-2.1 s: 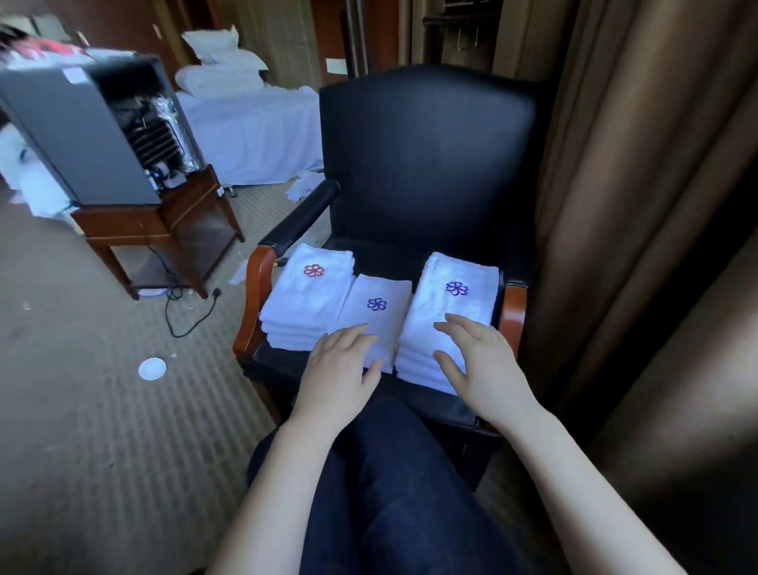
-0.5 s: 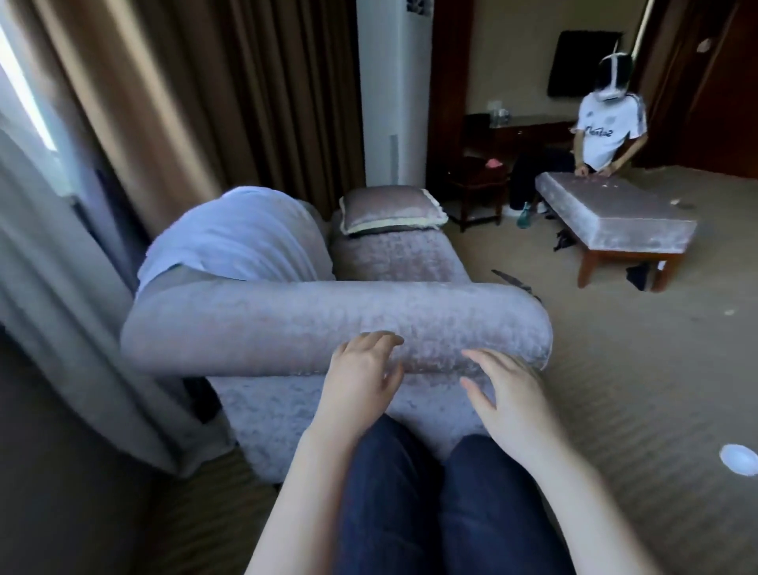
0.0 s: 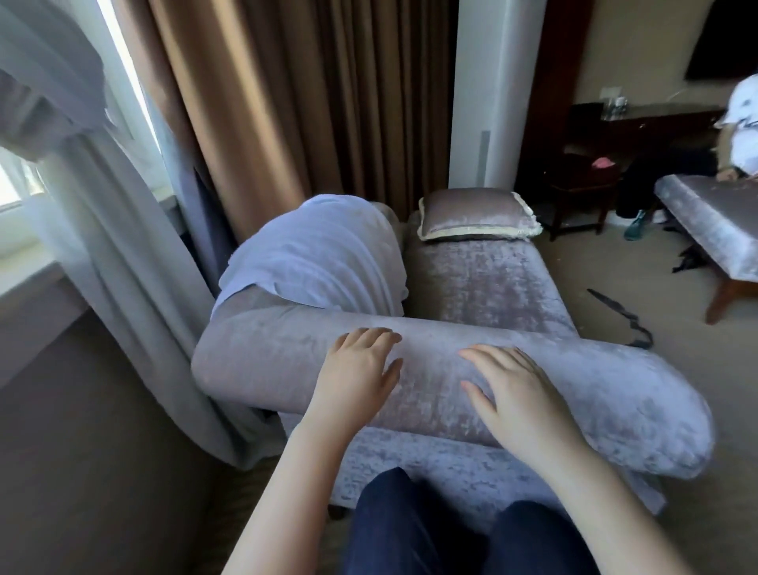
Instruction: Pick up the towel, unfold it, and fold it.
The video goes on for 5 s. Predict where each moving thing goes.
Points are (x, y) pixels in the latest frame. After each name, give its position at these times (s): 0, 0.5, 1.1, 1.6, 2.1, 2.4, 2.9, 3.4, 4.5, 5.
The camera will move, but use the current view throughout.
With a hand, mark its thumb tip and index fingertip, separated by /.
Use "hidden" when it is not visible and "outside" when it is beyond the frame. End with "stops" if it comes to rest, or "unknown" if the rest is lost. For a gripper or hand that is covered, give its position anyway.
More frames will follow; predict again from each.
white towel with blue flower logo: (322, 258) (322, 258) (324, 242) (348, 254) (366, 287) (355, 298) (393, 344) (415, 288) (427, 374) (409, 361)
left hand: (393, 362)/(393, 342) (351, 270)/(350, 268) (340, 263)/(342, 258) (337, 264)/(339, 236) (340, 292)/(337, 288) (354, 343)/(348, 338) (362, 294)/(375, 281) (373, 233)/(372, 231) (377, 290)/(376, 277) (355, 267)/(354, 265)
right hand: (466, 382)/(461, 351) (399, 294)/(395, 286) (368, 253)/(373, 251) (371, 261)/(375, 259) (440, 285)/(438, 286) (458, 294)/(451, 292) (468, 304)/(463, 303) (514, 226)/(520, 226) (478, 286)/(477, 295) (457, 300)/(480, 300)

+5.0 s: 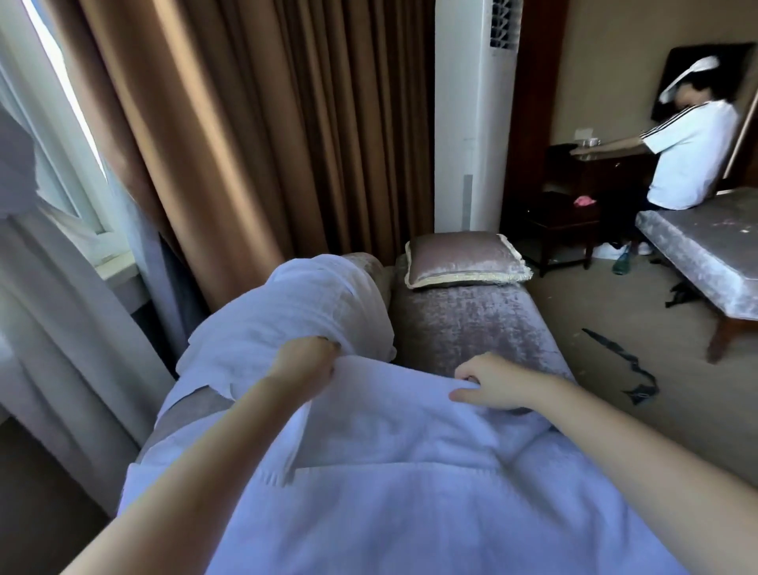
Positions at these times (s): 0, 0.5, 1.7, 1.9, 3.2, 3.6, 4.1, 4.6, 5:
white towel with blue flower logo: (397, 468) (424, 472) outside (445, 525) (412, 494) (422, 504) (426, 505) (413, 530) (424, 544)
left hand: (329, 356)/(329, 352) (213, 300)/(223, 303) outside/(28, 248) (160, 304)/(179, 285) (562, 434)/(540, 443) (558, 433)/(538, 443) (556, 429)/(542, 443) outside outside
right hand: (450, 395)/(476, 396) (585, 343)/(590, 354) outside outside/(756, 320) (697, 474)/(714, 494) outside (755, 514)/(753, 505) outside outside

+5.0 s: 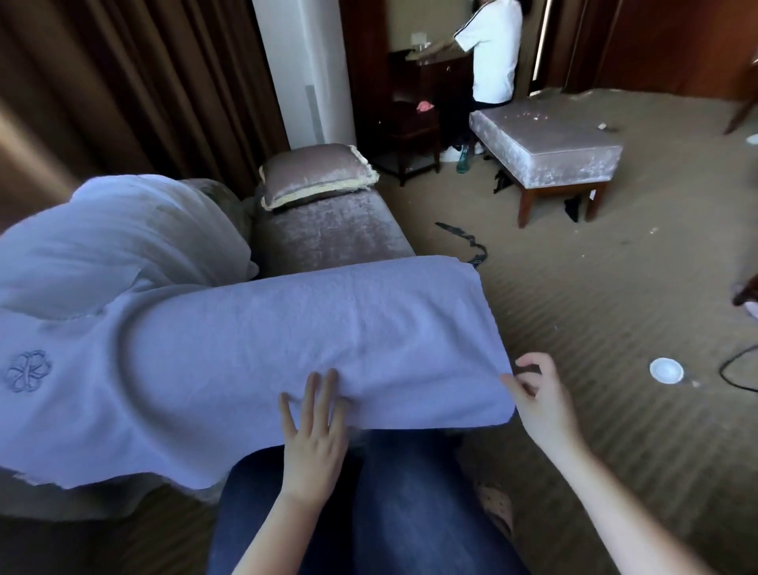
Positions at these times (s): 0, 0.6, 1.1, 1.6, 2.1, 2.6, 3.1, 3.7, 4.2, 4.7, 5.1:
white towel with blue flower logo: (255, 368) (256, 369) (254, 329) (266, 323) (228, 314) (223, 318) (233, 328) (235, 335) (218, 334) (245, 329) (225, 328)
left hand: (326, 428)/(330, 408) (242, 452)/(247, 438) (209, 277)/(209, 283) (239, 265)/(239, 275) (313, 336)/(305, 331) (283, 347)/(300, 345) (296, 371)/(306, 369) (321, 297)/(323, 281) (293, 281)/(297, 284) (73, 367)/(84, 359) (39, 488)/(44, 432)
right hand: (502, 376)/(514, 371) (527, 389)/(506, 378) (503, 284)/(518, 306) (471, 265)/(489, 274) (484, 290)/(505, 314) (490, 302)/(497, 320) (496, 314)/(493, 324) (487, 311)/(489, 328) (480, 286)/(484, 296) (287, 327)/(277, 323) (222, 383)/(197, 387)

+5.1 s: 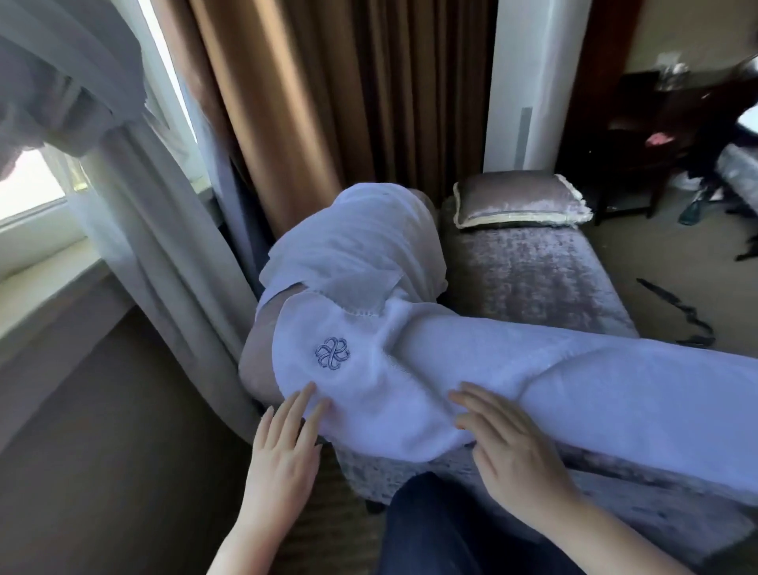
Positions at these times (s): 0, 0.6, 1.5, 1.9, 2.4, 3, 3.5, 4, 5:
white towel with blue flower logo: (497, 373) (429, 365) (426, 363) (431, 356) (483, 350) (487, 350) (431, 375) (478, 352) (467, 369)
left hand: (303, 448)/(317, 402) (286, 402)/(309, 386) (266, 384)/(282, 378) (271, 381)/(284, 372) (269, 374)/(283, 355) (258, 339)/(255, 359) (256, 336)/(253, 346) (241, 303)/(244, 321) (259, 307)/(252, 333)
right hand: (486, 431)/(457, 423) (446, 363)/(444, 358) (353, 302)/(364, 302) (357, 254)/(347, 227) (410, 372)/(397, 374) (390, 349)/(389, 359) (396, 297)/(396, 301) (398, 369)/(403, 385) (477, 318)/(470, 310)

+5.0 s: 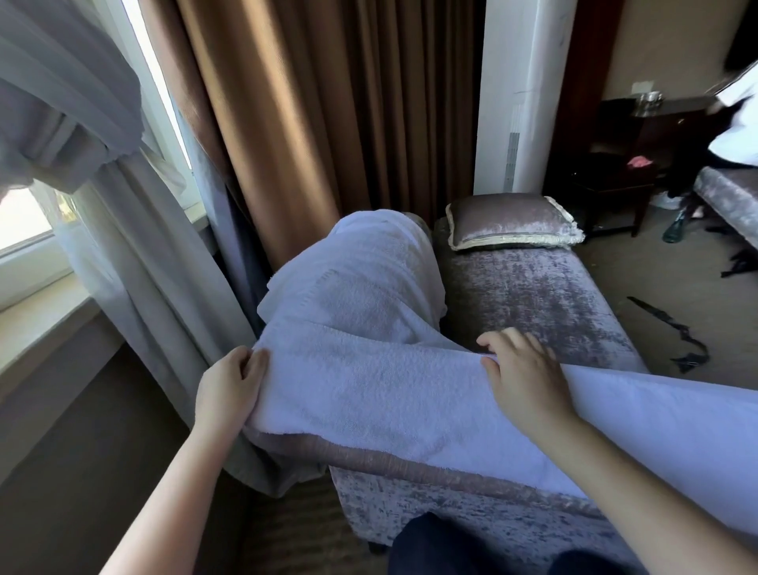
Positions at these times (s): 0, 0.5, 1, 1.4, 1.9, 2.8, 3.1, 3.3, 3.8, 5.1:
white towel with blue flower logo: (486, 415) (495, 404) (498, 412) (498, 409) (554, 410) (458, 403) (461, 398) (458, 370) (461, 401) (488, 409)
left hand: (261, 349)/(254, 378) (239, 401)/(245, 424) (235, 410)/(248, 421) (233, 424)/(247, 431) (247, 407)/(238, 401) (343, 292)/(352, 287) (339, 283)/(345, 277) (331, 263)/(337, 259) (269, 306)/(272, 298) (235, 415)/(235, 417)
right hand: (490, 357)/(483, 348) (432, 449)/(424, 454) (447, 454)/(429, 470) (446, 456)/(429, 471) (455, 402)/(450, 395) (448, 337)/(435, 320) (445, 342)/(444, 346) (461, 297)/(459, 303) (481, 349)/(473, 356) (455, 452)/(456, 467)

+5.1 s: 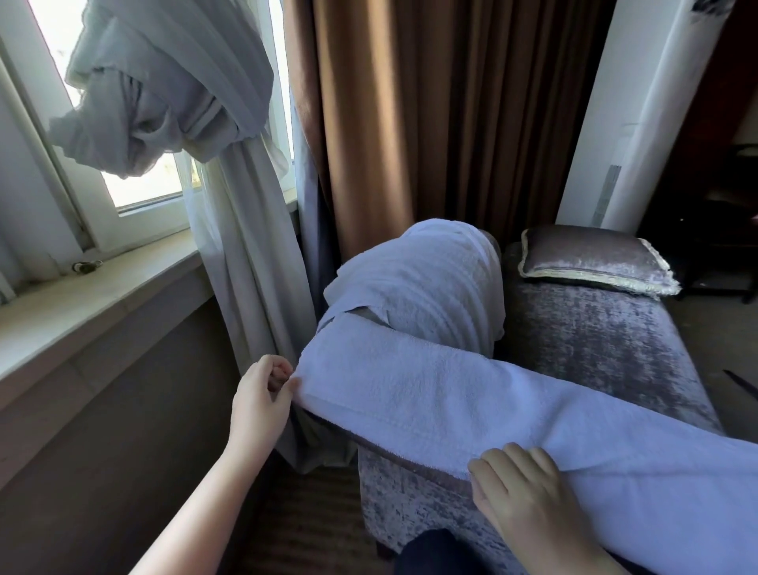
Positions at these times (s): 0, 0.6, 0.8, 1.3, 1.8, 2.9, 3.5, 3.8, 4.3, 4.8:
white towel with blue flower logo: (533, 433) (521, 418) (527, 430) (481, 445) (493, 442) (518, 447) (534, 456) (562, 464) (596, 478) (590, 477)
left hand: (292, 376)/(292, 377) (301, 335)/(305, 344) (297, 357)/(300, 366) (337, 311)/(328, 321) (316, 306)/(311, 309) (645, 422)/(628, 438) (655, 443)/(631, 440) outside/(724, 501) outside outside
right hand: (489, 467)/(488, 481) (515, 443)/(487, 426) (490, 461)/(462, 451) (490, 405)/(483, 404) (500, 379)/(498, 382) outside/(717, 427) outside outside outside outside

